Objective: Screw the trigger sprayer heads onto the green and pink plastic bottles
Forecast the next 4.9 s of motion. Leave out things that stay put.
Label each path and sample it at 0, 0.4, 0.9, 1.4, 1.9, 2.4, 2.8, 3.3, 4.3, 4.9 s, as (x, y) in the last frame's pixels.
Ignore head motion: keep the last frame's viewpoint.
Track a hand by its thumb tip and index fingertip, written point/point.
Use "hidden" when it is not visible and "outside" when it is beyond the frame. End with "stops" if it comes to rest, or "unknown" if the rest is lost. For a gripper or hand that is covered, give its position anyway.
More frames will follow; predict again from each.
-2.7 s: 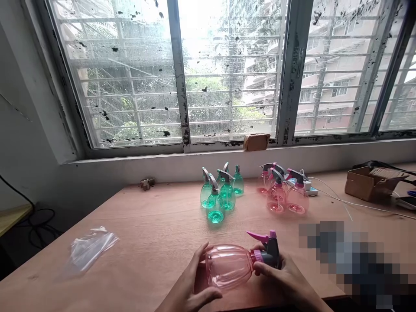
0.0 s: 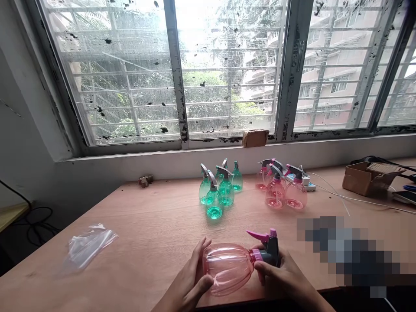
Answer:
pink spray bottle with trigger head: (230, 268) (232, 269) (231, 265) (230, 266) (231, 261) (230, 251) (220, 247) (252, 197) (255, 186) (255, 186)
left hand: (211, 276)/(207, 239) (222, 311)/(205, 236) (222, 299)/(212, 245) (220, 296)/(213, 244) (219, 289)/(211, 246) (218, 280)/(210, 241) (221, 281)/(218, 241) (219, 287)/(221, 251) (214, 269)/(207, 247) (215, 268)/(206, 244)
right hand: (253, 262)/(252, 254) (254, 260)/(255, 256) (253, 260)/(254, 257) (255, 259)/(246, 240) (251, 244)/(263, 260) (257, 253)/(253, 236) (212, 277)/(213, 233) (249, 201)/(257, 189) (243, 199)/(247, 185) (239, 212)/(246, 202)

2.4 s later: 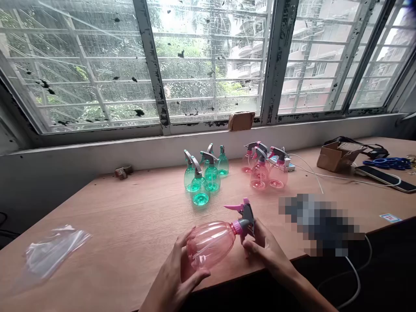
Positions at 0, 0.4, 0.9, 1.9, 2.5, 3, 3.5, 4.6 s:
pink spray bottle with trigger head: (213, 244) (203, 241) (236, 184) (240, 172) stops
green plastic bottle: (200, 193) (200, 193) (200, 193) (200, 193) (200, 193) (200, 193) (194, 197) (202, 249)
gray and green trigger sprayer head: (196, 166) (196, 166) (196, 166) (196, 166) (196, 166) (196, 166) (189, 172) (241, 230)
left hand: (203, 268)/(194, 232) (207, 269)/(203, 231) (204, 275)/(206, 240) (199, 257)/(192, 237) (200, 256)/(191, 234) unknown
right hand: (241, 239)/(238, 222) (195, 270)/(197, 225) (234, 187)/(241, 175) (228, 185)/(232, 171) (224, 198)/(232, 187) (222, 191)/(226, 182) (182, 178)/(186, 173) (232, 238)/(229, 233)

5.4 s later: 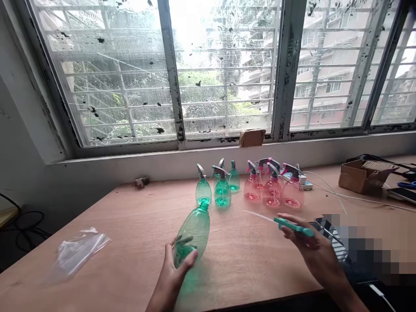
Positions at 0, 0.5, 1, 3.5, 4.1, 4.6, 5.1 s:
green plastic bottle: (193, 236) (157, 236) (164, 215) stops
green plastic bottle: (222, 194) (222, 194) (221, 195) (149, 227) (139, 228) stops
green plastic bottle: (203, 192) (203, 192) (203, 192) (203, 192) (237, 230) (254, 292) (203, 249)
gray and green trigger sprayer head: (294, 228) (268, 250) (262, 254) stops
gray and green trigger sprayer head: (220, 172) (220, 172) (219, 172) hidden (258, 243) stops
gray and green trigger sprayer head: (201, 170) (201, 170) (201, 170) (201, 170) (241, 194) (252, 222) (345, 247)
left hand: (191, 247)/(185, 240) (163, 249)/(151, 250) (163, 231)/(156, 221) (158, 224)/(148, 209) (240, 248)/(221, 212) outside/(255, 280) unknown
right hand: (283, 233)/(279, 221) (282, 246)/(253, 221) (217, 177)/(221, 174) (200, 179)/(202, 174) (232, 201)/(241, 214) (259, 235)/(258, 246) (347, 247)/(328, 229)

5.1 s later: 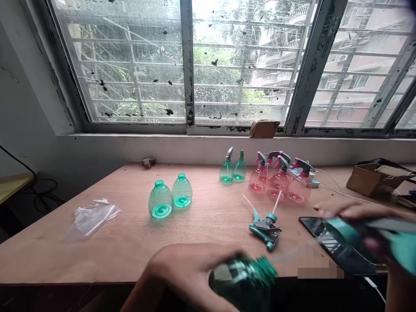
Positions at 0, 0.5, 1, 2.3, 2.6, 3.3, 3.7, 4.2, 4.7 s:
green plastic bottle: (211, 227) (182, 202) (179, 203) (167, 196) stops
green plastic bottle: (226, 172) (226, 172) (226, 172) outside (207, 209) (192, 195) stops
green plastic bottle: (239, 171) (239, 171) (239, 171) (239, 171) (239, 171) (239, 171) (223, 181) (240, 274) (194, 240)
gray and green trigger sprayer head: (370, 236) (261, 220) (236, 225) stops
gray and green trigger sprayer head: (229, 153) (229, 153) (229, 153) hidden (332, 186) (276, 218) stops
gray and green trigger sprayer head: (242, 154) (242, 154) (242, 154) (242, 154) (242, 154) (242, 159) (243, 162) (279, 216) (315, 189)
right hand: (364, 237)/(346, 219) (265, 215)/(251, 210) (230, 177)/(228, 167) unknown

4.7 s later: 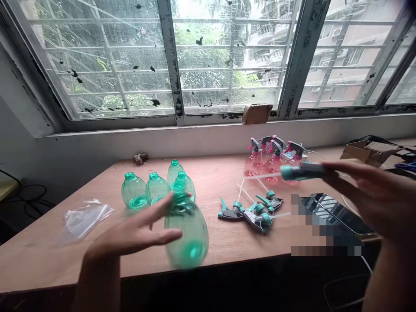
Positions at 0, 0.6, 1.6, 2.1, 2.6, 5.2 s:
green plastic bottle: (186, 232) (167, 196) (171, 195) stops
gray and green trigger sprayer head: (304, 172) (253, 191) (253, 191) (253, 191) (253, 191) hidden
pink plastic bottle: (272, 169) (271, 171) (230, 238) (171, 288) hidden (133, 204)
gray and pink trigger sprayer head: (277, 146) (274, 148) (247, 202) (238, 287) hidden (250, 193)
pink plastic bottle: (292, 171) (292, 171) (292, 171) (292, 171) (292, 171) (171, 279)
gray and pink trigger sprayer head: (296, 149) (296, 149) (296, 149) (296, 149) (296, 149) (256, 281)
left hand: (176, 224)/(181, 195) (167, 188)/(161, 180) (239, 252)/(238, 228) (208, 298)/(213, 292) unknown
right hand: (312, 181)/(311, 164) (267, 154)/(270, 148) (241, 202)/(243, 211) outside/(262, 307) (298, 238)/(278, 199) outside

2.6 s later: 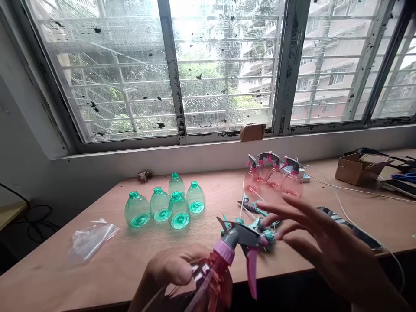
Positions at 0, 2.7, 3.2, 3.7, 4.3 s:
pink spray bottle with trigger head: (252, 179) (252, 179) (252, 179) (252, 179) (241, 171)
pink plastic bottle: (292, 185) (179, 298) (140, 250) (120, 225) (126, 227)
gray and pink trigger sprayer head: (293, 165) (257, 293) (292, 201) (261, 206) (261, 206)
right hand: (287, 247)/(267, 213) outside (295, 207)/(287, 197) (260, 196)/(250, 191) (252, 156)/(250, 161)

